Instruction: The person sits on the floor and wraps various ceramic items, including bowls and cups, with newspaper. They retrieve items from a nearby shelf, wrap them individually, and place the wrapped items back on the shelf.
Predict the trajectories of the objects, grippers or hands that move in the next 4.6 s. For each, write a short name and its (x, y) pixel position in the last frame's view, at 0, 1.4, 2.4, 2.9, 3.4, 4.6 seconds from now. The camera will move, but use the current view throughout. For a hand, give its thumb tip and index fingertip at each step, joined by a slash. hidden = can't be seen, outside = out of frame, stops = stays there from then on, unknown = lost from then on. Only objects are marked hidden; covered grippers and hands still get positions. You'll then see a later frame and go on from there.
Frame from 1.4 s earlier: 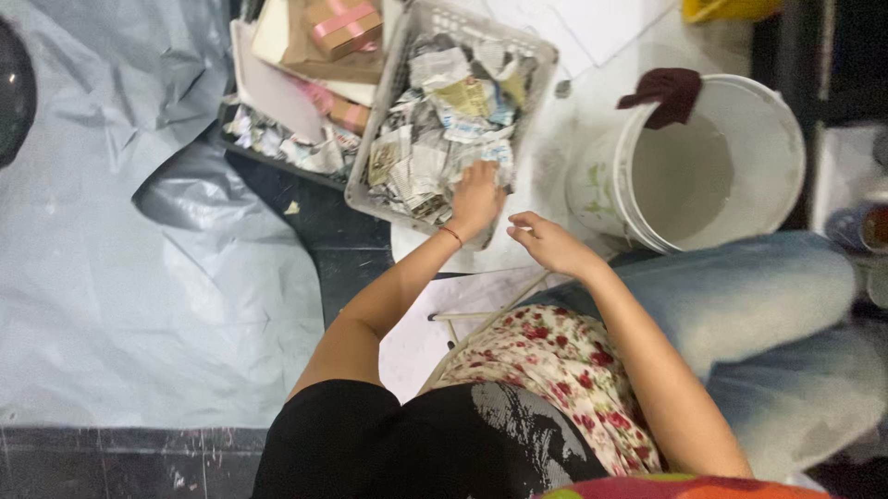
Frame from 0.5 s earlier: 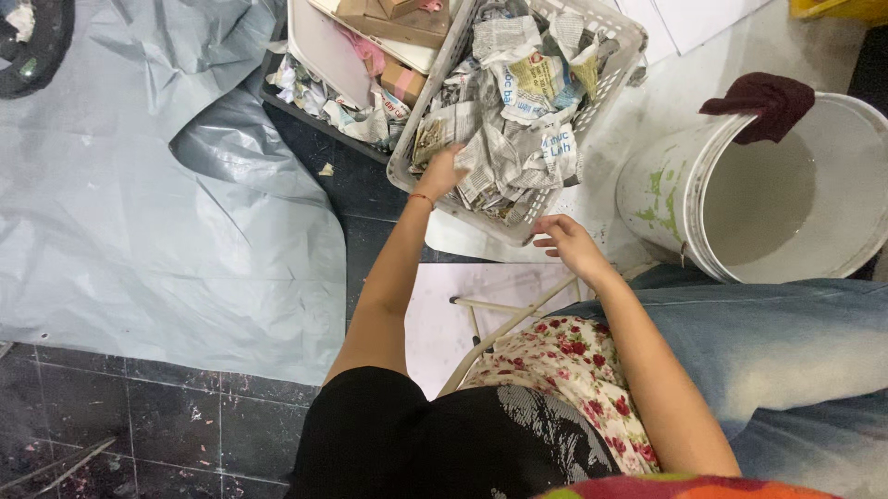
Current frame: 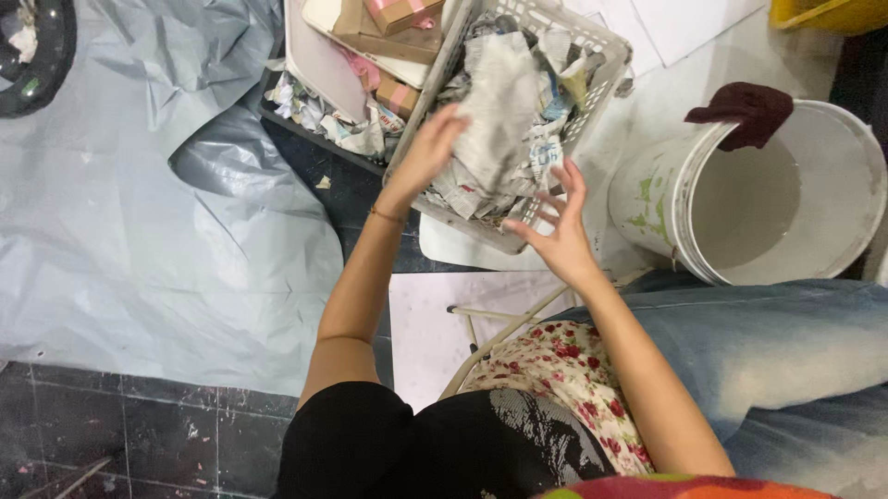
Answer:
newspaper sheet: (493, 114) outside outside (866, 485) outside outside
left hand: (458, 121)/(462, 103) outside outside outside outside outside
right hand: (516, 223)/(568, 166) (805, 452)/outside outside outside outside outside

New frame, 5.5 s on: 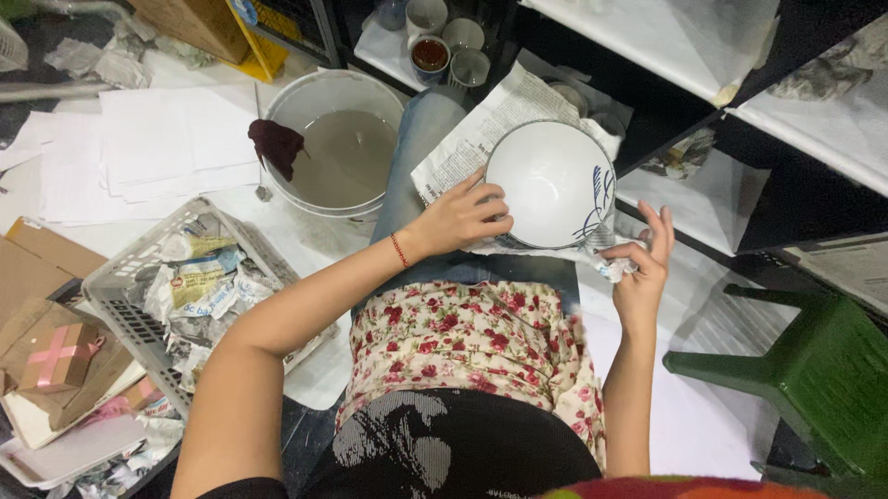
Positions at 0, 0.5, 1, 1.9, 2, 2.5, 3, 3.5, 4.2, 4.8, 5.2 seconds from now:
newspaper sheet: (502, 155) (554, 180) (520, 186) (537, 180) (540, 182) (539, 192) (547, 193) (549, 192) (534, 176) stops
white bowl with blue pattern: (549, 184) (553, 197) (560, 196) (560, 195) (554, 197) (556, 200) (563, 201) (547, 192) (531, 183) (530, 197) (529, 200)
left hand: (492, 228)/(503, 222) (495, 234)/(506, 232) (501, 237)/(511, 231) (482, 189)/(477, 182) (491, 199)/(482, 192) (512, 218)/(507, 194) (498, 250)/(508, 236) (503, 254)/(501, 232) (507, 260)/(500, 227) (500, 263)/(493, 234) (506, 247)/(489, 220)
right hand: (601, 253)/(604, 255) (624, 260)/(614, 262) (552, 242)/(562, 213) (549, 265)/(553, 242) (549, 269)/(551, 247) (549, 272)/(545, 247) (552, 280)/(555, 245) (521, 285)/(541, 271) (551, 217)/(560, 220) (576, 201)/(608, 156) (578, 206)/(612, 170)

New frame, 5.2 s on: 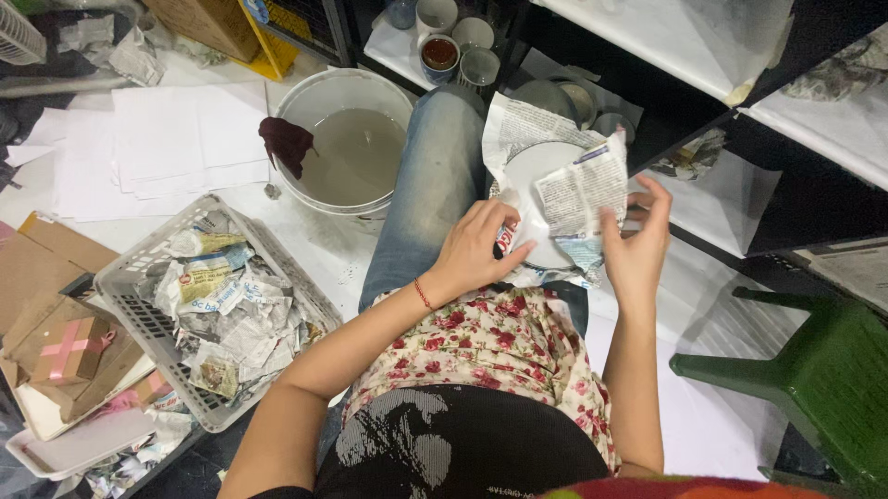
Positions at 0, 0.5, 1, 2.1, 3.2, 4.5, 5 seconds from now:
newspaper sheet: (558, 187) (560, 186) (572, 184) (544, 185) (563, 195) (596, 214) (579, 204)
white bowl with blue pattern: (552, 204) (554, 205) (558, 211) (564, 207) (585, 218) (589, 219) (576, 207)
left hand: (530, 251)/(514, 223) (492, 229)/(489, 157) (503, 215)/(493, 182) (499, 197)/(497, 188) (514, 269)/(532, 248) (512, 257)/(539, 248) (506, 252)/(537, 245)
right hand: (603, 211)/(639, 176) (559, 244)/(608, 193) (638, 253)/(671, 202) (613, 211)/(619, 205) (629, 207)/(639, 177) (638, 257)/(654, 258) (580, 266)/(606, 225)

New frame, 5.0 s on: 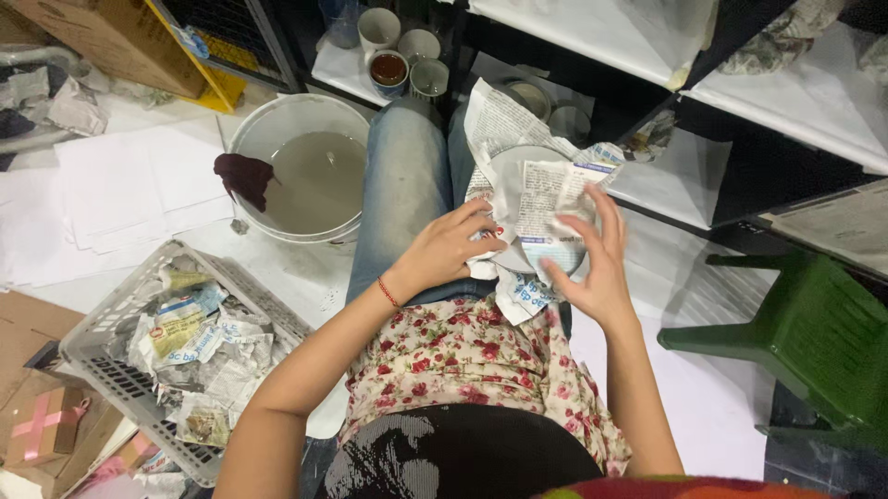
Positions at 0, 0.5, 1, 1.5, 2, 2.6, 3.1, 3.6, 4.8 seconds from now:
newspaper sheet: (534, 201) (512, 186) (515, 186) (500, 132) (534, 103) (504, 120) (477, 248) (510, 243) (563, 179)
white bowl with blue pattern: (530, 205) (526, 210) (539, 206) (665, 116) (681, 7) (669, 29) stops
cream mug with blue design: outside outside outside outside outside outside (672, 192) (812, 228) (652, 215)
left hand: (471, 257)/(500, 246) (473, 275)/(502, 246) (485, 217)/(478, 171) (527, 87)/(504, 77) (573, 9)/(558, 3) (537, 49)/(526, 65) (625, 254)/(602, 257) (610, 359)/(620, 303) (498, 288)/(539, 237)
right hand: (543, 262)/(561, 220) (602, 237)/(618, 190) (569, 245)/(551, 244) (644, 199)/(641, 183) (644, 81)/(653, 74) (624, 92)/(656, 51) (616, 252)/(641, 240) (749, 257)/(794, 233) (611, 242)/(624, 233)

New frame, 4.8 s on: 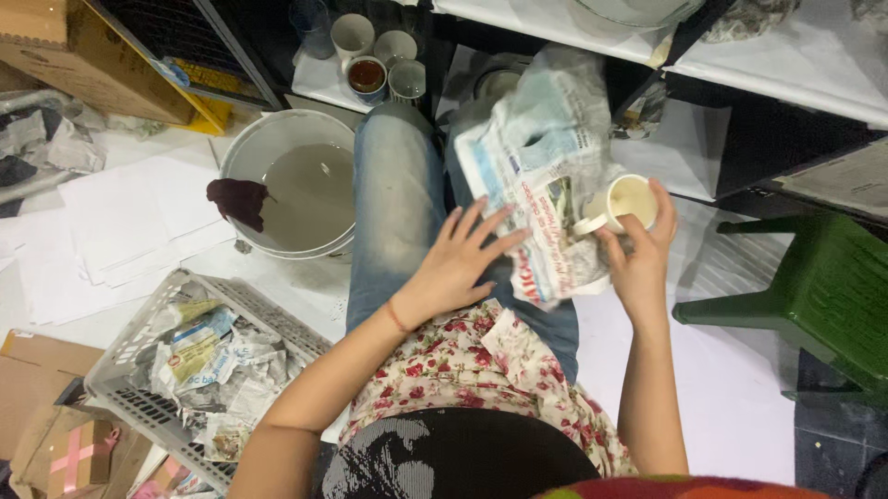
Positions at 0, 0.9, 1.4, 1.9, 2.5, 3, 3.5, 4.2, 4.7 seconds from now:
newspaper sheet: (538, 173) (500, 220) (514, 215) (504, 213) (514, 216) (509, 195) (502, 206) (541, 202) (539, 250)
cream mug with blue design: (622, 207) (542, 227) (530, 245) (520, 245) (517, 255) (518, 248) hidden hidden hidden
left hand: (486, 288)/(520, 235) (496, 305)/(508, 280) (504, 268)/(496, 257) (496, 277)/(490, 258) (502, 257)/(507, 222) (503, 257)/(520, 223) (460, 230)/(432, 208) (524, 290)/(526, 265) (520, 305)/(532, 261)
right hand: (596, 231)/(608, 221) (533, 257)/(545, 247) (547, 277)/(534, 263) (539, 278)/(544, 263) (556, 289)/(575, 243) (544, 261)/(573, 244) (502, 274)/(515, 264) (550, 255)/(556, 250) (548, 214)/(531, 198)

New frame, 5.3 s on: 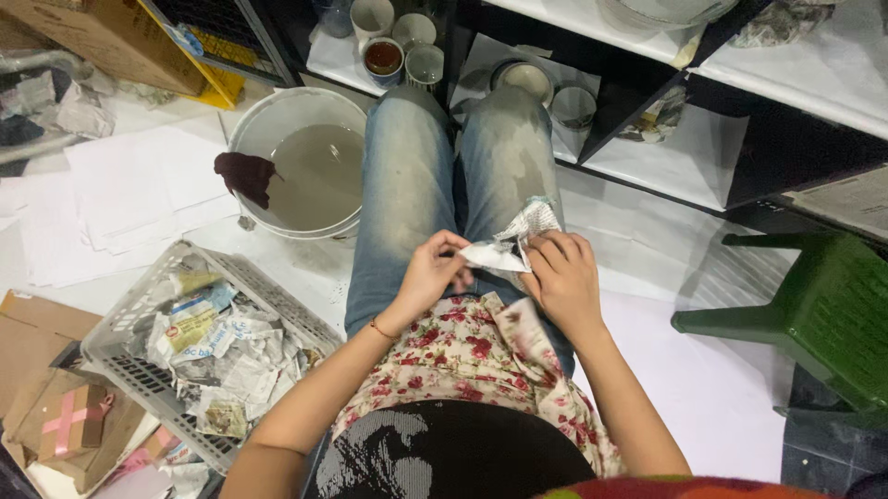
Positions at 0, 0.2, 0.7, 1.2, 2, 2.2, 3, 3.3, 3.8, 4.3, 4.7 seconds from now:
newspaper sheet: (518, 243) (523, 237) (520, 237) (523, 246) (544, 244) (615, 241) outside outside outside hidden hidden
left hand: (469, 254)/(472, 244) (471, 247)/(476, 242) (501, 274)/(504, 253) (503, 293)/(508, 248) (517, 265)/(519, 260) (575, 264)/(596, 241) (844, 112)/(872, 46) (828, 119)/(871, 41) (798, 248)/(836, 208) (498, 232)/(526, 193) (236, 274)/(232, 238)
right hand: (521, 271)/(527, 247) (531, 264)/(529, 241) (514, 262)/(517, 254) (514, 274)/(525, 259) (526, 285)/(539, 262) (583, 268)/(601, 238) (883, 90)/outside outside (831, 241)/(868, 202) (506, 228)/(530, 185) (233, 288)/(251, 265)

